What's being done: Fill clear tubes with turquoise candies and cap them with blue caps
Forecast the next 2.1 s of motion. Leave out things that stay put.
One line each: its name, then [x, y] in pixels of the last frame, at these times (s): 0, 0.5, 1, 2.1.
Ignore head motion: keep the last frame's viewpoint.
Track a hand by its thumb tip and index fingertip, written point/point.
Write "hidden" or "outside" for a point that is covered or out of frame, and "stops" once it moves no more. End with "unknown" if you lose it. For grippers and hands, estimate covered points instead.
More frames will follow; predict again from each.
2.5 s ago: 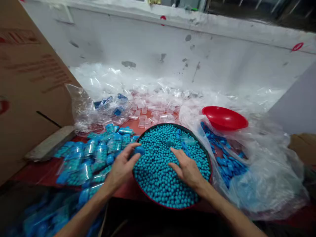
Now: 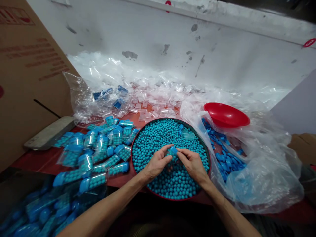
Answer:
bunch of candy-filled clear tubes: [171, 159] [170, 163] [171, 162] [171, 166]
blue cap: [173, 151] [171, 157] stops
left hand: [174, 157]/[174, 146] [174, 161]/[174, 153] [172, 161]/[172, 154] [176, 160]/[175, 155]
right hand: [179, 154]/[173, 150] [177, 161]/[172, 164] [179, 161]/[173, 152] [167, 175]/[170, 151]

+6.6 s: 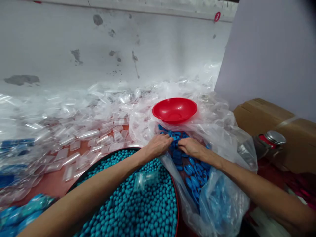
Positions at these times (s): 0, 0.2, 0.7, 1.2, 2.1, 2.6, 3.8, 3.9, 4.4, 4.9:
left hand: [169, 145]/[170, 143] [166, 150]/[165, 151] [172, 150]/[172, 150] [171, 149]/[172, 149] [183, 161]/[187, 159] [162, 131]/[162, 131] [169, 149]/[169, 145] [173, 155]/[173, 151] [159, 214]/[169, 204] [107, 176]/[112, 168]
right hand: [180, 148]/[179, 150] [183, 155]/[183, 157] [181, 147]/[180, 149] [179, 151]/[178, 147] [191, 164]/[187, 167] [173, 135]/[171, 133] [188, 146]/[187, 142] [188, 149]/[185, 146] [182, 174]/[179, 176] [124, 163]/[116, 162]

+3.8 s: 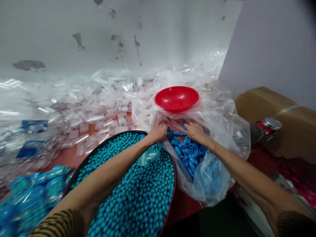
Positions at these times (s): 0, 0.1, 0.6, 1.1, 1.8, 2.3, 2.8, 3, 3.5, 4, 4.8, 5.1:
handful of empty clear tubes: hidden hidden hidden hidden hidden [108, 112] [109, 121] [107, 124] [114, 146] [120, 158] [117, 154] [117, 154]
stack of clear tubes: hidden hidden hidden hidden hidden hidden hidden hidden hidden hidden [111, 179] [115, 189]
left hand: [169, 133]/[169, 130] [172, 138]/[173, 135] [158, 178]/[167, 173] [114, 152]/[117, 146] [84, 147]/[89, 140] [98, 117]/[96, 114] [98, 116]/[107, 118] [93, 116]/[104, 119] [100, 129]/[105, 122] [111, 149]/[116, 140] [110, 183]/[115, 172] [106, 199]/[110, 192]
right hand: [187, 131]/[186, 128] [187, 134]/[184, 131] [179, 153]/[177, 155] [128, 143]/[121, 142] [110, 135]/[102, 137] [111, 106]/[115, 107] [102, 111]/[103, 117] [103, 115]/[104, 118] [109, 136]/[107, 135] [121, 143]/[117, 143] [116, 186]/[105, 176] [126, 186]/[121, 181]

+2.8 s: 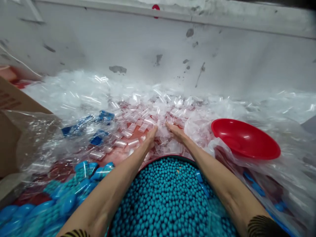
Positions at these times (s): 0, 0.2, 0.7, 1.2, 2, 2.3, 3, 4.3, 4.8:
single clear tube: [215, 214] [215, 214] [215, 214] [215, 214] [215, 214] [215, 214] [217, 226] hidden hidden
handful of empty clear tubes: [162, 132] [163, 136] [174, 169] [177, 188] [175, 179] stops
stack of clear tubes: hidden hidden hidden hidden [174, 219] outside outside outside outside
left hand: [158, 125]/[162, 129] [159, 127]/[164, 131] [178, 151]/[178, 141] [179, 177]/[182, 166] [172, 226]/[175, 208] outside outside outside outside
right hand: [166, 123]/[162, 128] [169, 129]/[165, 131] [179, 159]/[173, 154] [191, 175]/[186, 172] outside/[169, 212] outside/[189, 233] outside/[207, 230] outside/[208, 217] outside

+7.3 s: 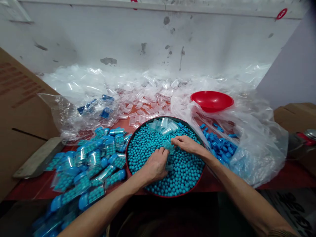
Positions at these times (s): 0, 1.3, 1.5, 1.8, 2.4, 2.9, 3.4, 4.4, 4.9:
stack of clear tubes: [168, 160] [168, 164] [170, 157] [152, 161] [162, 155] [166, 151] [167, 152] hidden hidden
left hand: [164, 169]/[169, 158] [172, 165]/[172, 150] [171, 163]/[170, 145] [149, 167]/[151, 148] [162, 162]/[158, 144] [169, 158]/[165, 140] [175, 155]/[169, 137] [174, 156]/[168, 138] [168, 154]/[163, 138]
right hand: [169, 142]/[173, 148] [158, 143]/[158, 132] [172, 134]/[168, 128] [171, 189]/[161, 173] [183, 131]/[179, 133] [178, 128]/[170, 133] [173, 138]/[170, 135] [162, 142]/[162, 138] [156, 148]/[155, 142]

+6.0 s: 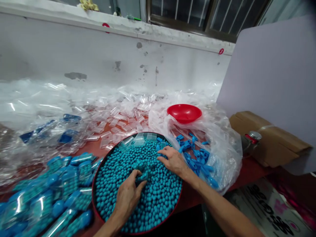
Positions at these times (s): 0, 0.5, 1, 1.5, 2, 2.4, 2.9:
stack of clear tubes: [144, 172] [142, 173] [140, 177] [140, 177] [140, 183] [141, 185] [144, 183]
handful of blue caps: [162, 151] [158, 161] [158, 161] [158, 161] [158, 161] [158, 161] hidden
blue cap: hidden hidden [164, 156] [143, 169] [141, 176] [140, 177] [145, 179]
left hand: [144, 180]/[142, 177] [143, 182]/[142, 179] [140, 183]/[141, 177] [140, 183]/[143, 178] [140, 183]/[142, 174] [141, 181]/[143, 170] [144, 184]/[146, 174]
right hand: [161, 156]/[158, 152] [159, 139]/[158, 140] [162, 160]/[161, 154] [147, 171]/[142, 164] [145, 175]/[140, 171] [146, 180]/[139, 180] [149, 170]/[147, 159]

